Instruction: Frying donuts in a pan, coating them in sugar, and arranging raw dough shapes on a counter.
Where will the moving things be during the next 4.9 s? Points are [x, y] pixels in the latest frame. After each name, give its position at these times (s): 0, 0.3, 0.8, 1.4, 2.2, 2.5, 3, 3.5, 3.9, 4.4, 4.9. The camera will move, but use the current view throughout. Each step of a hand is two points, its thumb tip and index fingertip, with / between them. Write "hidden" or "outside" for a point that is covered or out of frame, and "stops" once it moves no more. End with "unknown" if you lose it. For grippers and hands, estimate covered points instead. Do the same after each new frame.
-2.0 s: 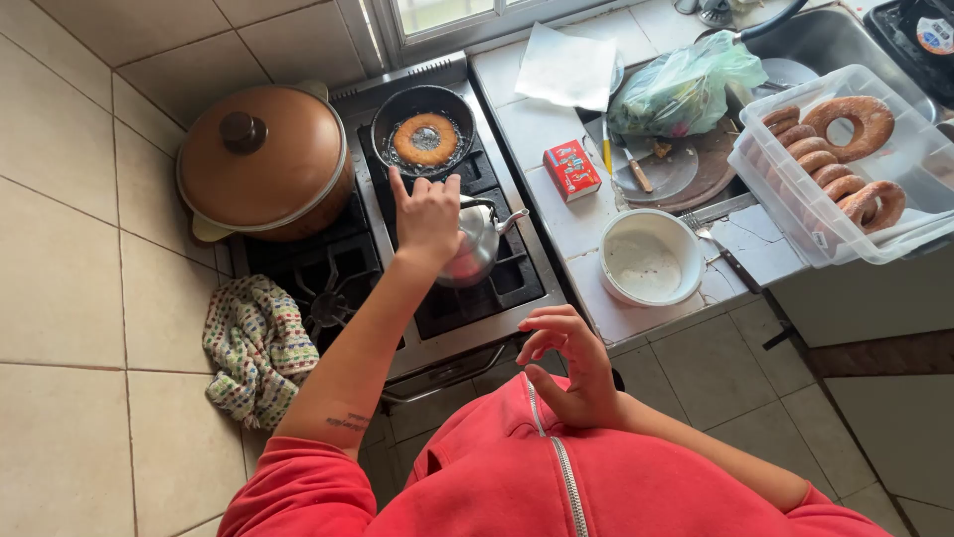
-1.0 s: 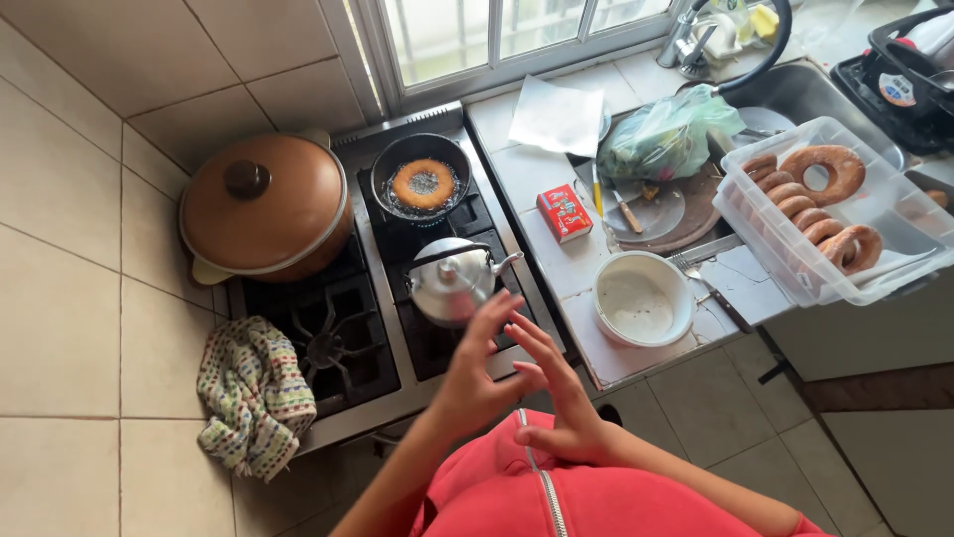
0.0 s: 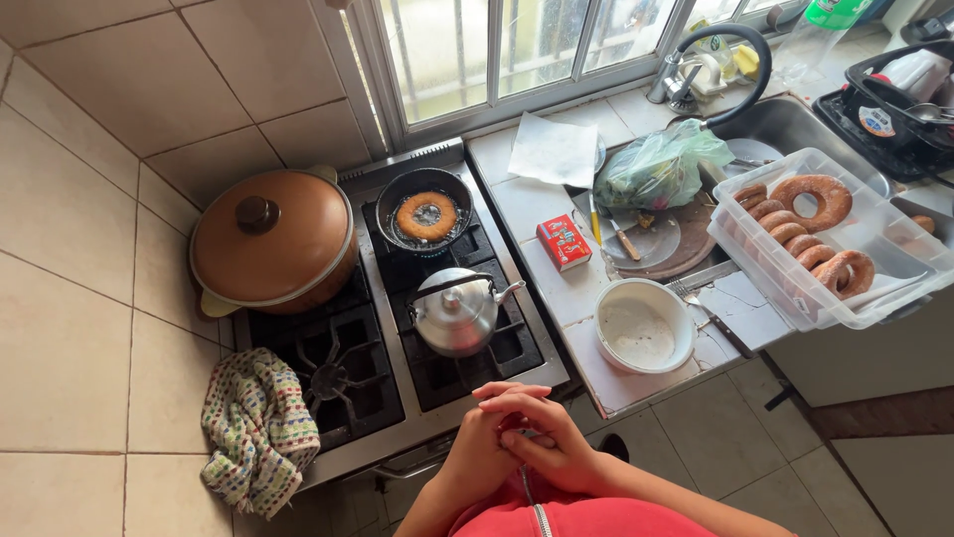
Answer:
black-handled fork: [714, 318] [714, 318] [714, 318] [714, 318] [702, 279] [543, 191] [441, 209] [448, 203] [467, 190] [476, 208] [454, 200]
golden fried donut: [426, 215] [426, 215] [426, 215] [426, 215] [426, 215] [426, 215] [421, 229] [407, 226] [429, 208] [444, 228] [430, 227]
left hand: [533, 438]/[546, 391] [532, 436]/[546, 392] [538, 438]/[545, 396] [530, 417]/[525, 373] [478, 385]/[481, 378] [472, 377]/[478, 373] [437, 380]/[440, 372] [439, 373]/[441, 364] [441, 372]/[445, 362] [451, 372]/[454, 363] [458, 374]/[460, 367]
right hand: [509, 435]/[486, 409] [512, 433]/[487, 409] [510, 434]/[486, 408] [516, 419]/[502, 371] [719, 291]/[724, 288] [581, 186]/[578, 185] [455, 200]/[454, 205] [482, 193]/[472, 197] [508, 179]/[498, 181] [509, 197]/[500, 200] [469, 192]/[467, 193]

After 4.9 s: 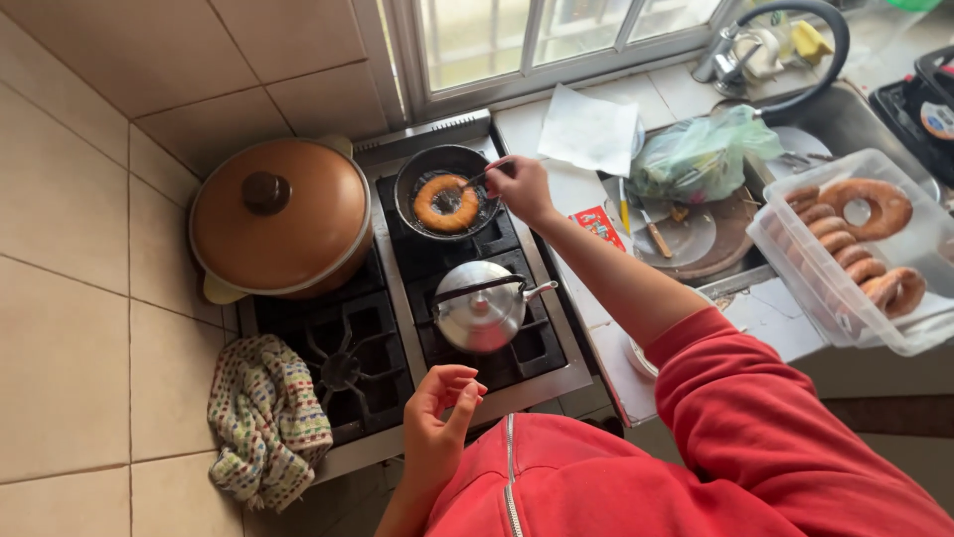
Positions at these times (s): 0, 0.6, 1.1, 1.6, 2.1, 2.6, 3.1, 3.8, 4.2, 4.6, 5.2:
black-handled fork: [477, 179] [501, 195] [586, 215] [747, 330] [755, 331] stops
left hand: [473, 384]/[475, 374] [508, 406]/[498, 392] [499, 442]/[488, 443] [489, 420]/[484, 432] [523, 412]/[537, 394] [550, 462]/[512, 424] [521, 437]/[509, 436] [525, 445]/[546, 389] [550, 456]/[576, 444] [502, 387]/[541, 398] [539, 383]/[532, 382]
right hand: [491, 167]/[489, 167] [504, 201]/[504, 193] [599, 232]/[592, 224] [746, 348]/[758, 345] [597, 384]/[601, 356] [501, 429]/[492, 385] [520, 457]/[508, 424] [520, 467]/[528, 459] [559, 513]/[543, 497] [500, 440]/[500, 469] [490, 403]/[476, 390]

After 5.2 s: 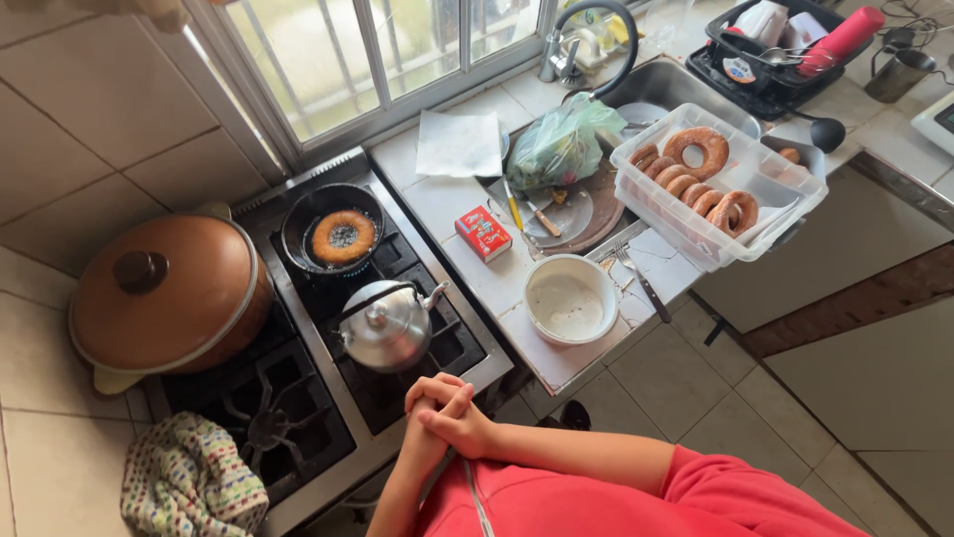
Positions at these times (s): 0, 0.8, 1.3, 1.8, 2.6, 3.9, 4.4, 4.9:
right hand: [419, 421]/[406, 414] [442, 387]/[449, 386] [466, 393]/[471, 395] [469, 390]/[468, 407] [465, 387]/[477, 399] [473, 393]/[482, 402] [433, 412]/[428, 414] [436, 413]/[430, 410]

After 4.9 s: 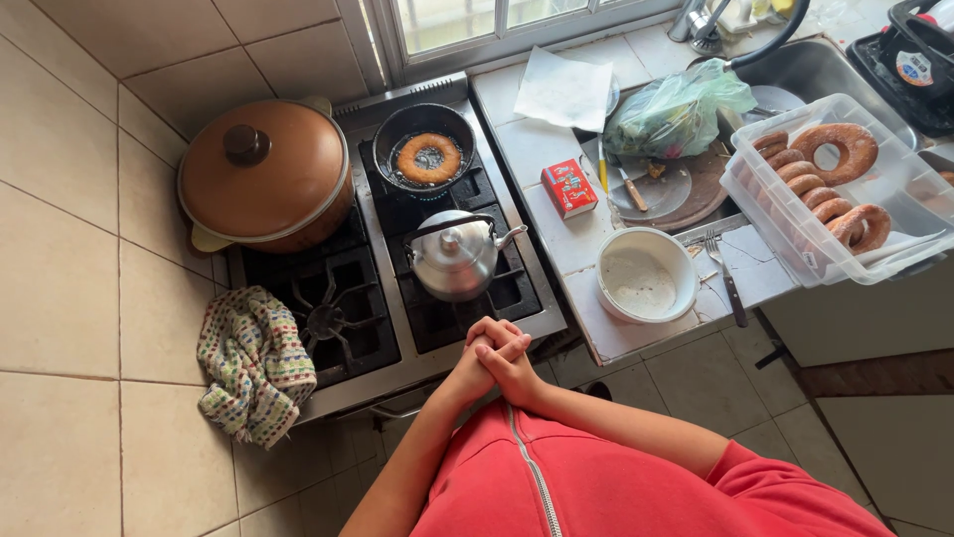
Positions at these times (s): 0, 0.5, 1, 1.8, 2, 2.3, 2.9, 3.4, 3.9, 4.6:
black-handled fork: [726, 279] [726, 279] [726, 279] [726, 279] [726, 279] [716, 263] [581, 129] [454, 150] [459, 150] [479, 113]
golden fried donut: [428, 158] [428, 158] [428, 158] [428, 158] [428, 158] [428, 158] [428, 158] [439, 168] [421, 174] [433, 134]
left hand: [524, 337]/[520, 339] [524, 336]/[521, 338] [523, 335]/[520, 336] [498, 311]/[505, 304] [509, 297]/[516, 291] [524, 298]/[529, 292] [514, 278]/[519, 275] [432, 290]/[440, 286] [411, 290]/[419, 285] [407, 279]/[414, 275]
right hand: [478, 347]/[471, 343] [481, 346]/[471, 342] [479, 347]/[471, 338] [704, 244]/[716, 239] [715, 262]/[733, 263] [706, 277]/[717, 278] [584, 133]/[588, 133] [458, 143]/[464, 143] [484, 139]/[484, 138] [512, 102]/[510, 102]

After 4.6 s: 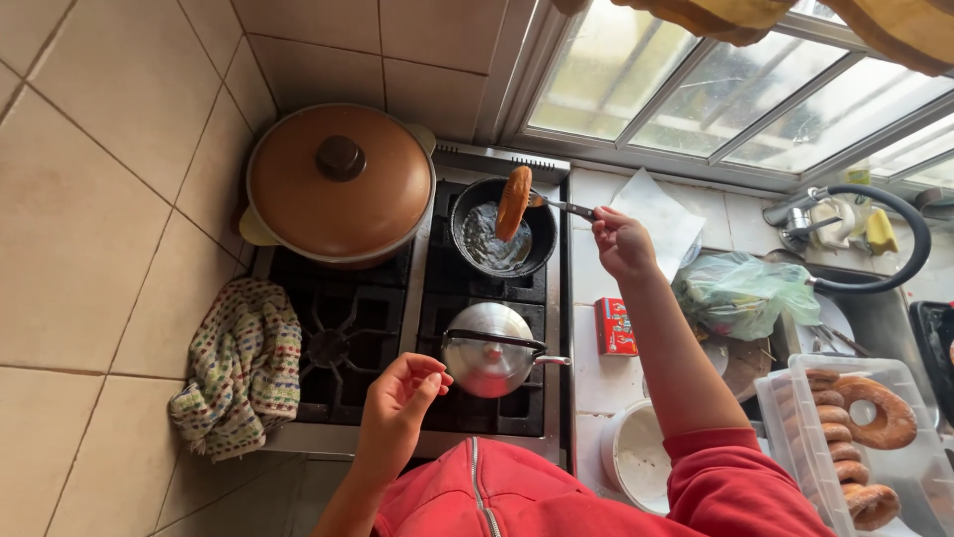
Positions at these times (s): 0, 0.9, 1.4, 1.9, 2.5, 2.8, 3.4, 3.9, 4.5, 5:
black-handled fork: [566, 206] [581, 204] [662, 218] [724, 252] [698, 229] [727, 264] [782, 449] outside stops
golden fried donut: [513, 203] [530, 200] [604, 200] [684, 231] [663, 202] [685, 226] stops
left hand: [435, 376]/[443, 371] [473, 397]/[460, 380] [467, 377]/[472, 380] [474, 391]/[476, 390] [501, 386]/[502, 383] [508, 389]/[509, 390] [548, 401]/[548, 402] [684, 502]/[681, 506] outside outside
right hand: [602, 209]/[599, 206] [613, 210]/[612, 206] [674, 230]/[676, 226] [724, 267]/[729, 270] [693, 247]/[693, 248] [723, 277]/[727, 279] [721, 485]/[723, 485] outside outside outside

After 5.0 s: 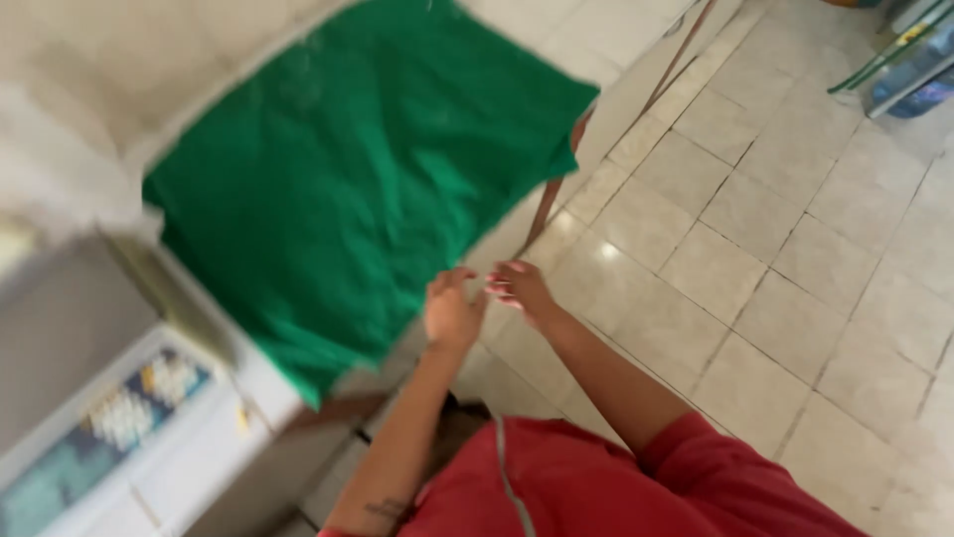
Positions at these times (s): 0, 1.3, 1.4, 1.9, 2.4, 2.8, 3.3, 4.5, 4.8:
pale dough ring: hidden [642, 203] [654, 213] [590, 422] outside outside outside outside outside
green cloth: [365, 179] [436, 182] [437, 190] [538, 273] [538, 273] hidden hidden hidden hidden
left hand: [482, 292]/[473, 275] [564, 252]/[555, 241] [602, 268]/[578, 233] [587, 463]/[585, 452] outside outside outside unknown
right hand: [494, 269]/[489, 271] [646, 211]/[648, 194] [660, 215]/[657, 198] [602, 408]/[584, 406] outside outside outside outside outside

